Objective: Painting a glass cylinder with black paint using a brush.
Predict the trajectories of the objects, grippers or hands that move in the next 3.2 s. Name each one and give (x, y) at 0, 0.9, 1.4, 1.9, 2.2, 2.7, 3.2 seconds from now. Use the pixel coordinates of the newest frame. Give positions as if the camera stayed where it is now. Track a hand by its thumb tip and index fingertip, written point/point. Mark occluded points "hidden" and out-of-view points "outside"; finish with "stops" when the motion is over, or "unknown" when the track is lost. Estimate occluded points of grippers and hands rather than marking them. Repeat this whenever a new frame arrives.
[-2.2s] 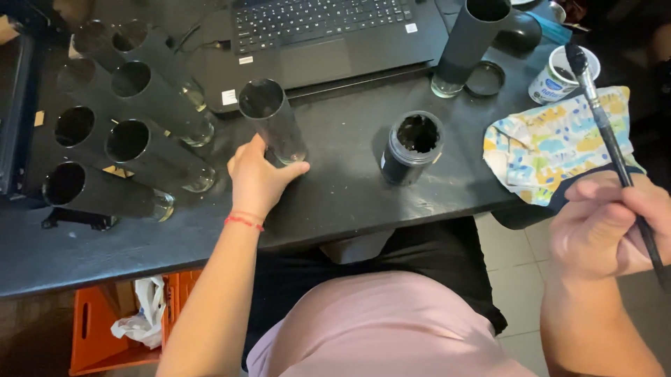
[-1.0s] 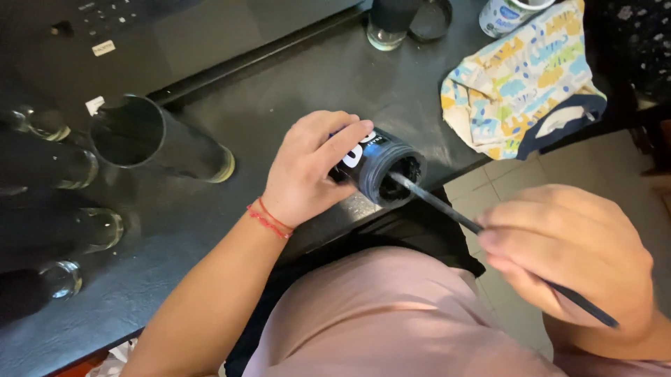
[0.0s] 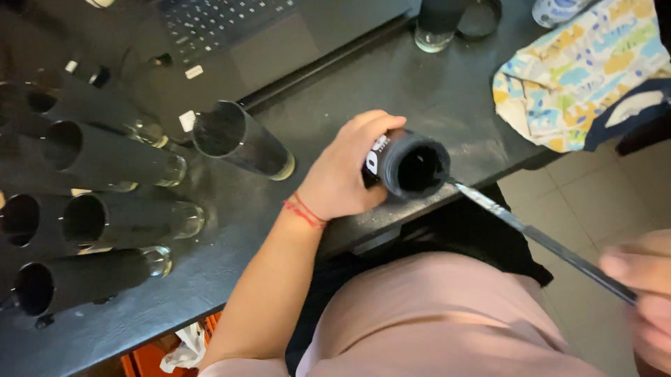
black-handled paintbrush: (545, 241) (545, 269) (484, 235) (488, 219) (579, 190) (597, 165) (589, 153)
open jar of black paint: (406, 164) (417, 185) (419, 179) (419, 178) (410, 165) (394, 134) (395, 131)
left hand: (381, 184)/(402, 125) (397, 179)/(412, 151) (398, 179)/(412, 147) (393, 179)/(412, 147) (401, 180)/(403, 133) (406, 189)/(366, 116) (287, 198)/(239, 167)
right hand: (589, 245)/(598, 267) (554, 286)/(543, 269) (468, 223)/(470, 223) (461, 211)/(460, 206) (605, 184)/(595, 181) outside (662, 162)/(645, 153)

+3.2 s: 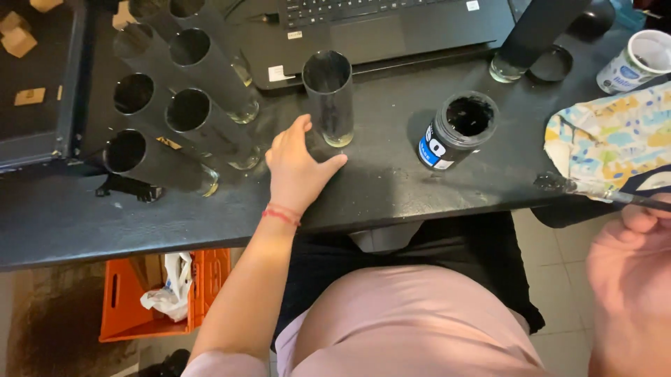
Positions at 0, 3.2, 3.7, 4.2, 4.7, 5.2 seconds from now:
black-handled paintbrush: (619, 197) hidden (629, 210) (636, 242) (584, 326) (542, 316)
tall black-painted glass cylinder: (156, 18) (356, 162) (341, 153) (388, 186) (399, 224) (397, 226)
left hand: (342, 160)/(311, 121) (359, 171)/(339, 101) (368, 184)/(342, 142) (386, 236)/(386, 218) (412, 317)/(417, 277) (413, 326)/(422, 282)

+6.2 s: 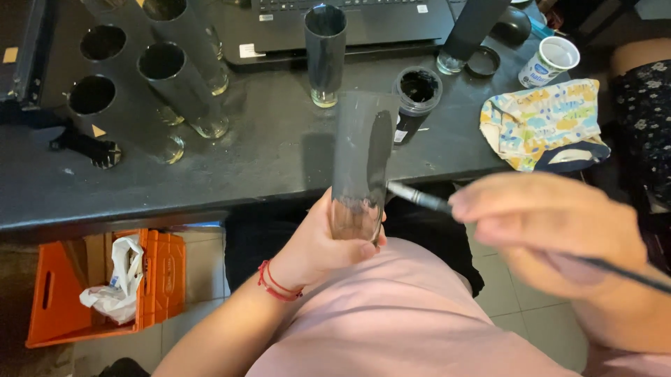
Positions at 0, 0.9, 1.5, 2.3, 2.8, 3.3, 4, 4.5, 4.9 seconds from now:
black-handled paintbrush: (524, 237) (513, 246) (511, 206) (534, 140) (554, 143) (518, 220) (517, 213) (492, 262) (498, 211)
tall black-painted glass cylinder: (363, 168) (367, 165) (368, 168) (372, 185) (368, 194) (366, 189) (369, 188) (373, 180) (376, 182)
left hand: (376, 249)/(370, 211) (376, 252)/(372, 212) (374, 254)/(373, 213) (369, 267)/(379, 225) (357, 277)/(378, 236) (341, 270)/(389, 211) (338, 262)/(390, 213) (344, 261)/(390, 207) (344, 259)/(387, 234)
right hand: (488, 228)/(480, 222) (511, 261)/(480, 240) (503, 225)/(517, 195) (520, 151)/(545, 127) (574, 163)/(574, 151) (512, 242)/(521, 207) (488, 231)/(495, 204) (496, 272)/(472, 240) (498, 227)/(486, 212)

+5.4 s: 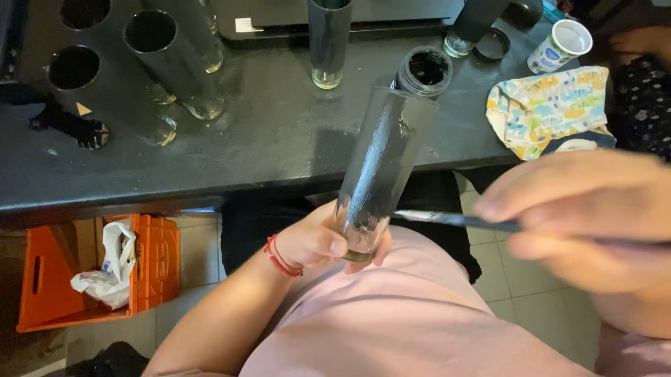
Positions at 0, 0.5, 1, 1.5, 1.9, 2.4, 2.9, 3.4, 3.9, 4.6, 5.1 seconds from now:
black-handled paintbrush: (529, 228) (575, 195) (616, 147) (579, 237) (571, 219) (574, 124) (582, 122) (616, 133) (584, 161) (496, 237) (597, 192)
tall black-painted glass cylinder: (383, 173) (381, 184) (384, 186) (383, 184) (371, 179) (378, 195) (381, 199) (385, 201) (374, 187) stops
left hand: (345, 252)/(368, 242) (345, 256)/(397, 217) (353, 262)/(380, 236) (360, 261)/(383, 227) (341, 249)/(356, 246) (329, 266)/(393, 245) (328, 272)/(392, 249) (326, 270)/(395, 242) (324, 256)/(385, 240) (324, 256)/(383, 240) (318, 259)/(384, 241)
right hand: (531, 227)/(523, 220) (544, 183)/(568, 163) (614, 158)/(616, 151) (537, 227)/(560, 201) (577, 226)/(594, 207) (570, 127)/(577, 117) (588, 125)/(587, 114) outside (629, 185)/(610, 168) (528, 294)/(534, 282) (644, 223)/(665, 210)

